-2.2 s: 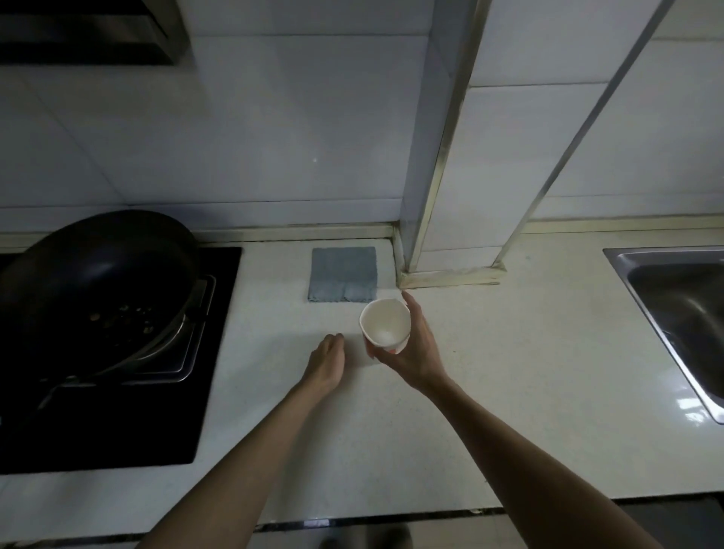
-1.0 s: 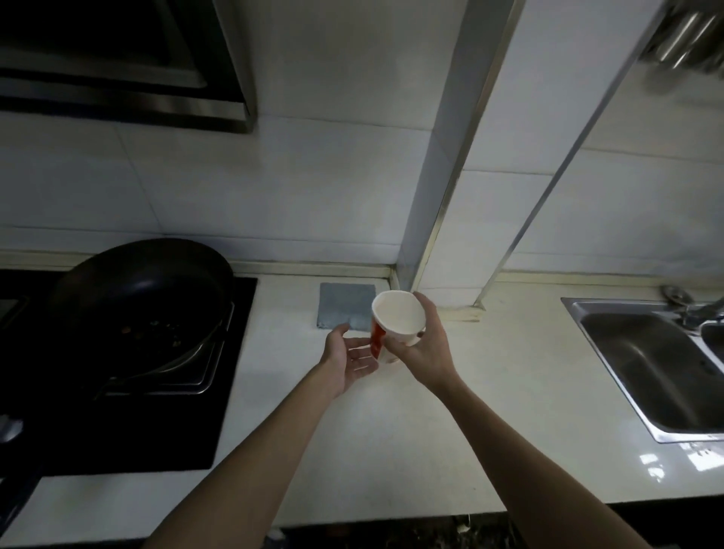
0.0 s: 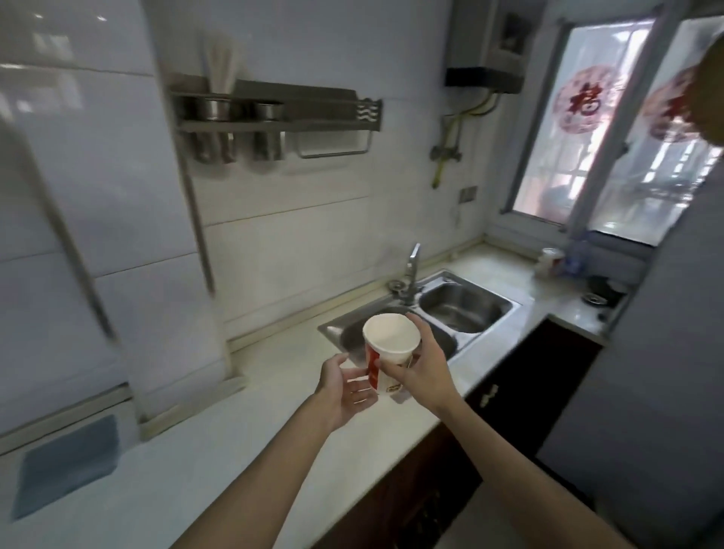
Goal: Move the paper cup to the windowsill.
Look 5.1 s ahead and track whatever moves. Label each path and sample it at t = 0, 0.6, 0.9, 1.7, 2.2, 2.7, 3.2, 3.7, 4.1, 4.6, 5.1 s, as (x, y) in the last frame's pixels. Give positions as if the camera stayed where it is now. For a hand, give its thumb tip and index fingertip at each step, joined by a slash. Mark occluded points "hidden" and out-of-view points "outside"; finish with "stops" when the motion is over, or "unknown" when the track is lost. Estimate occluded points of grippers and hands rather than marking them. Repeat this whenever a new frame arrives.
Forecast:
white and red paper cup: (389, 351) (551, 341) (569, 315) (586, 277) (605, 267) (573, 258) (560, 263) (549, 279) (540, 283) stops
left hand: (349, 357)/(375, 377) (507, 335)/(529, 360) (525, 310)/(544, 333) (556, 276)/(568, 293) (572, 267)/(584, 283) (544, 257)/(555, 271) (537, 261)/(546, 273) (532, 274)/(539, 281) (526, 276)/(533, 282) (524, 276)/(532, 285) (529, 257)/(525, 264)
right hand: (375, 361)/(402, 314) (542, 345)/(574, 313) (562, 314)/(586, 289) (582, 272)/(604, 258) (599, 262)/(619, 249) (569, 256)/(584, 244) (554, 261)/(569, 251) (545, 277)/(558, 269) (538, 278)/(550, 271) (534, 278)/(547, 270) (553, 257)/(560, 256)

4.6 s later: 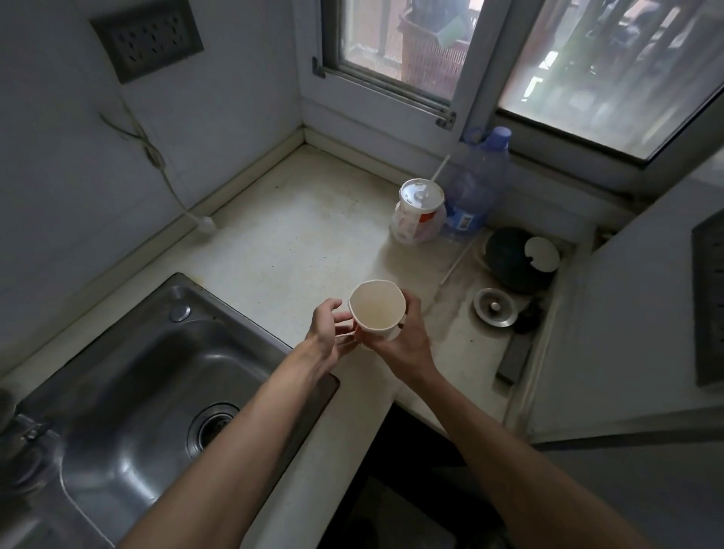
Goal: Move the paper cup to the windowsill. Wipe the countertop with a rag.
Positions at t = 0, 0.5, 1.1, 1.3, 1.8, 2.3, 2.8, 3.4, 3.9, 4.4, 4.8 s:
left hand: (341, 305)/(363, 320) (334, 280)/(335, 283) (254, 242)/(226, 170) (186, 236)/(154, 156) outside unknown
right hand: (356, 333)/(392, 292) (395, 288)/(418, 262) (311, 262)/(363, 189) (256, 267)/(326, 171) (111, 521)/(202, 309) unknown

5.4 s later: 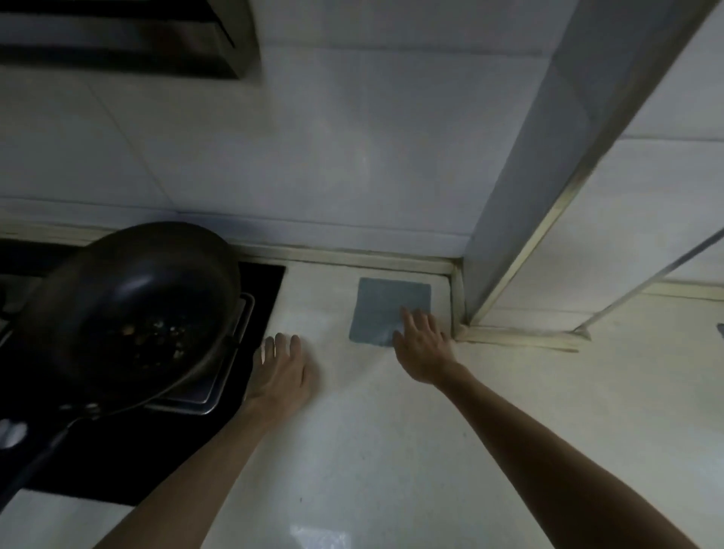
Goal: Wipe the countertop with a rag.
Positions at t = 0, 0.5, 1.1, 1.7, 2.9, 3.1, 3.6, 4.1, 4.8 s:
blue-gray square rag: (389, 311) (392, 311) (392, 312) (411, 425) (491, 456) (458, 396) (420, 464) (439, 395) (416, 436)
left hand: (305, 362)/(294, 338) (314, 391)/(300, 357) stops
right hand: (393, 333)/(406, 305) (369, 313)/(377, 287) (359, 318)/(373, 285) (371, 434)/(386, 388) (444, 453)/(465, 408) (411, 390)/(439, 352) (377, 477)/(388, 424) (395, 398)/(415, 354) (373, 449)/(384, 399)

